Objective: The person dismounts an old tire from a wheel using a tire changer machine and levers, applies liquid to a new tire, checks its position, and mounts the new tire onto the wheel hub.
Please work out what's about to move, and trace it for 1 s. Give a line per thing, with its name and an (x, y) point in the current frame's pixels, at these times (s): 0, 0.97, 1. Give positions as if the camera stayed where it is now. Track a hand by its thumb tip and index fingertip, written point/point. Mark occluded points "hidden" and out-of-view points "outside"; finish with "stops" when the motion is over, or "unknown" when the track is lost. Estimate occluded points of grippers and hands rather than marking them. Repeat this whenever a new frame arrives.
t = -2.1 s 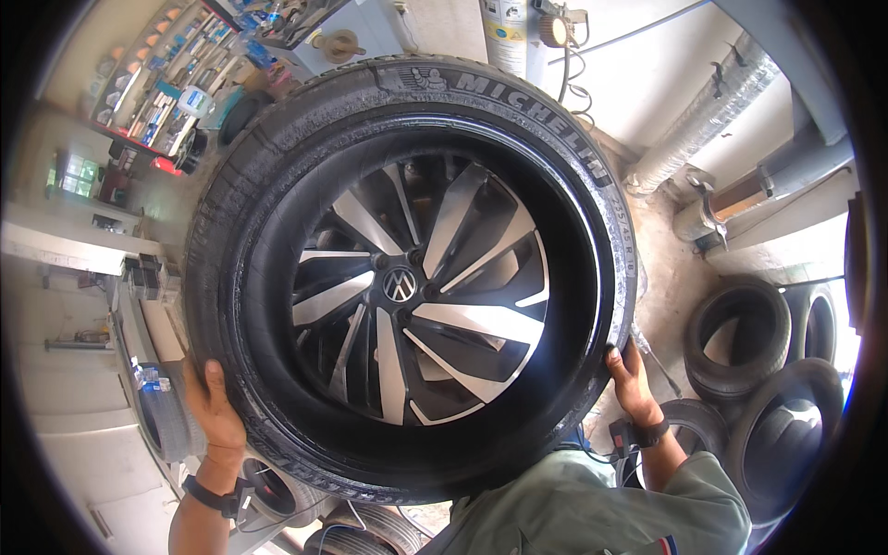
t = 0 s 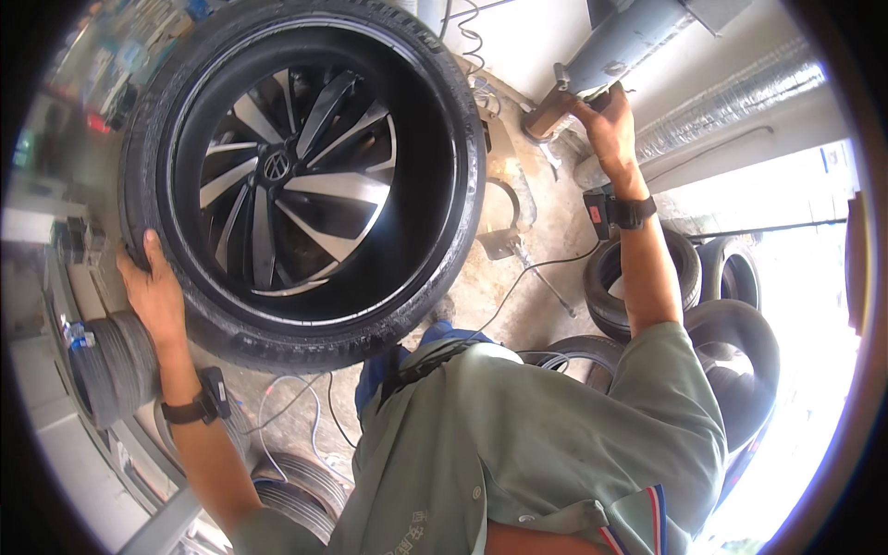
gray tire changer swing arm with mounting head: (604, 62) (363, 106) (363, 109)
right hand: (567, 99)/(584, 81) (355, 145)/(393, 82) (366, 140)/(397, 87)

